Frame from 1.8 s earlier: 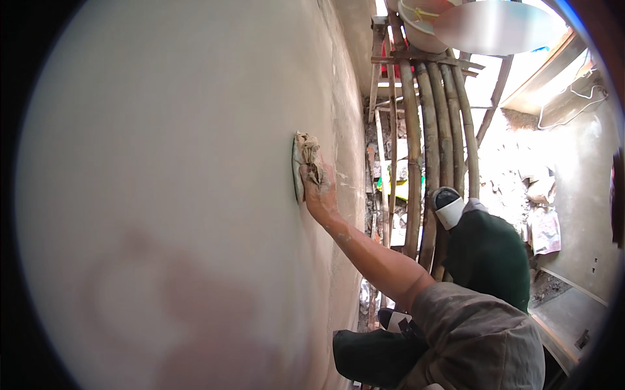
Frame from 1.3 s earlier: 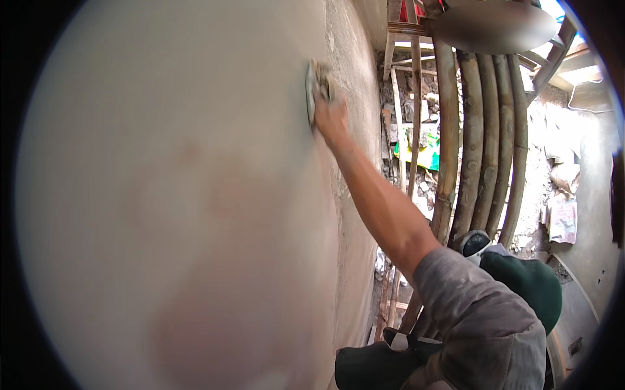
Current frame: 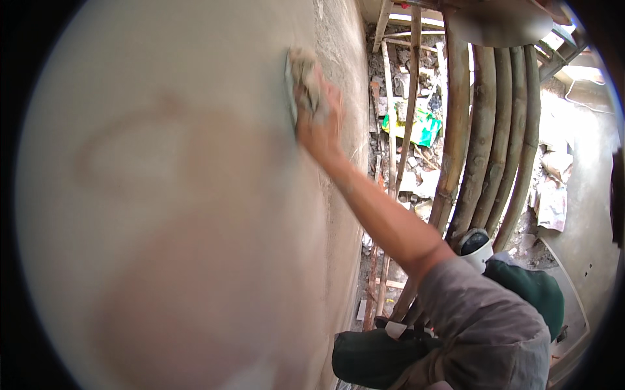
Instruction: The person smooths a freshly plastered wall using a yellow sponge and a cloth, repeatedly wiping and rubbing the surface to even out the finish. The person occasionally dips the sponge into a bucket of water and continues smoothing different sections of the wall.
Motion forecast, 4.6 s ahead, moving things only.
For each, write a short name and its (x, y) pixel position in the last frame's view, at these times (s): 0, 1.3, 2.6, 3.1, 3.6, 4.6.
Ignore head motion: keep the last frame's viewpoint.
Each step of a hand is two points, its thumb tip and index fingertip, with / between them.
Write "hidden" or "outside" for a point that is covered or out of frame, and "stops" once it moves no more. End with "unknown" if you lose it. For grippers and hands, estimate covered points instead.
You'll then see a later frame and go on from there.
crumpled beige cloth: (304, 82) (333, 169) (373, 328) (363, 264) (390, 239) (381, 242)
right hand: (298, 81)/(311, 52) (325, 172)/(339, 157) (400, 356)/(388, 288) outside outside unknown

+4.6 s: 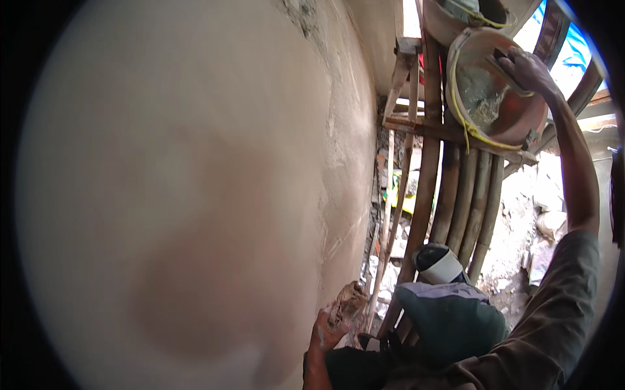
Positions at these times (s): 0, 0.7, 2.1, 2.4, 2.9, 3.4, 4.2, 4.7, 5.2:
crumpled beige cloth: (348, 306) (329, 348) (318, 382) (312, 384) (315, 388) (311, 381) (313, 354) (320, 352) (309, 379)
yellow sponge float with dark handle: (508, 72) hidden (309, 218) (294, 231) (321, 200) (307, 247) (497, 73) (491, 68) (316, 178)
left hand: (351, 323)/(334, 303) (336, 364)/(314, 341) (325, 385)/(306, 368) (325, 388)/(306, 371) (327, 389)/(309, 373) (319, 369)/(304, 358) (322, 362)/(304, 342) (327, 368)/(304, 342) (321, 379)/(298, 360)
right hand: (505, 54)/(508, 51) (382, 21)/(385, 6) (322, 229)/(315, 214) (304, 225)/(306, 217) (322, 200)/(326, 199) (314, 248)/(313, 242) (491, 62)/(495, 55) (491, 68)/(481, 57) (318, 186)/(318, 172)

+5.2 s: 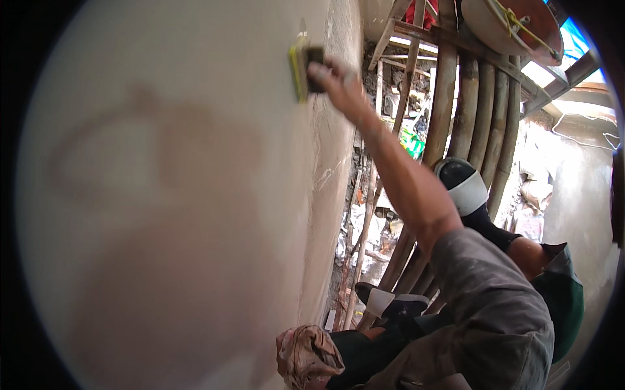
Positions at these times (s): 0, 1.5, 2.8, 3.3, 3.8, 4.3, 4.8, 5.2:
crumpled beige cloth: (309, 355) (337, 368) (335, 386) (338, 387) (345, 386) outside outside (355, 389)
yellow sponge float with dark handle: (305, 71) (351, 205) (318, 205) (291, 308) (288, 314) (293, 267) (304, 234) (323, 278)
left hand: (325, 354)/(290, 328) (330, 357)/(318, 340) (319, 367)/(317, 360) (325, 370)/(322, 365) (336, 372)/(330, 362) (334, 379)/(329, 367) (338, 380)/(333, 370) (344, 380)/(339, 367)
right hand: (308, 78)/(306, 68) (352, 199)/(349, 198) (323, 212)/(318, 199) (305, 300)/(299, 294) (299, 302)/(294, 297) (303, 270)/(299, 261) (313, 240)/(309, 234) (327, 283)/(317, 274)

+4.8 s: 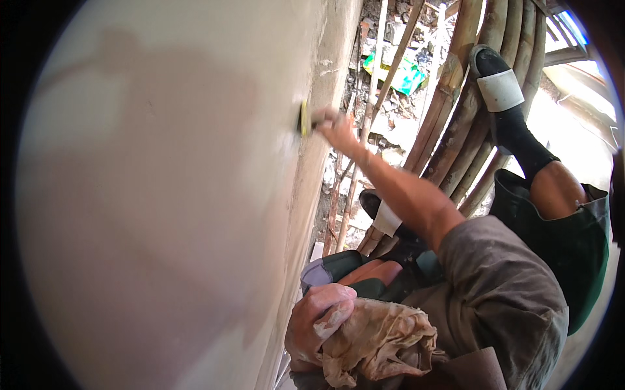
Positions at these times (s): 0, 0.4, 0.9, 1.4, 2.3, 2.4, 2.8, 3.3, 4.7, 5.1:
crumpled beige cloth: (378, 341) (391, 331) (387, 298) (378, 254) (371, 240) (370, 245) (373, 245) (362, 245) (517, 348) (490, 350)
yellow sponge float with dark handle: (308, 119) (329, 172) (366, 26) hidden hidden hidden hidden hidden hidden hidden
left hand: (361, 317)/(358, 299) (369, 316)/(368, 292) (361, 292)/(365, 268) (368, 267)/(350, 212) (384, 280)/(330, 207) (382, 279)/(330, 209) (380, 279)/(332, 214) (369, 280)/(322, 217) (483, 349)/(458, 318) (462, 345)/(438, 336)
right hand: (318, 126)/(314, 119) (334, 179)/(321, 167) (366, 36)/(361, 23) unknown

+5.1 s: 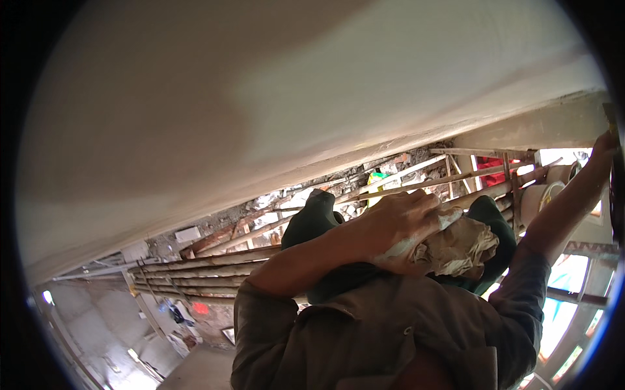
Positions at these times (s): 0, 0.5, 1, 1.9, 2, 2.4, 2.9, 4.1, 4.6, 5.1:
crumpled beige cloth: (455, 249) (410, 170) (367, 144) (265, 259) (253, 257) (250, 266) (247, 270) (265, 264) (251, 273) (249, 272)
yellow sponge float with dark handle: hidden hidden hidden (383, 142) (359, 146) (252, 189) (313, 163) (376, 142) (377, 142) (301, 171)
left hand: (421, 273)/(446, 216) (376, 193)/(408, 143) (384, 156)/(357, 122) (267, 256)/(269, 231) (253, 252)/(261, 230) (245, 255)/(258, 237) (242, 260)/(255, 243) (256, 249)/(274, 241) (247, 257)/(260, 248) (245, 255)/(259, 246)

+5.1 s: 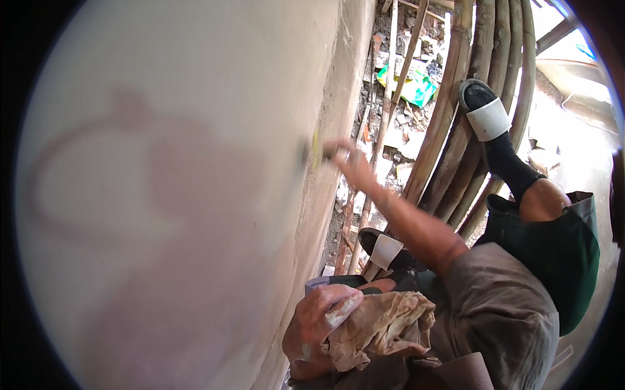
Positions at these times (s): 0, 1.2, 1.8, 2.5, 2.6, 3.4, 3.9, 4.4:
crumpled beige cloth: (381, 328) (387, 306) (383, 300) (386, 289) (386, 304) (381, 297) (408, 296) (432, 296)
yellow sponge float with dark handle: (318, 150) (332, 89) outside (323, 54) outside (319, 54) (398, 22) (505, 30)
left hand: (360, 310)/(362, 294) (362, 302)/(368, 275) (367, 319)/(360, 273) (374, 325)/(362, 265) (376, 330)/(365, 273) (368, 322)/(359, 271) (376, 301)/(376, 268) (409, 319)/(408, 263)
right hand: (330, 157)/(324, 147) (345, 89)/(337, 80) outside (339, 42)/(330, 31) (344, 7)/outside (340, 54)/(330, 43) (405, 31)/(396, 19) (504, 31)/(513, 39)

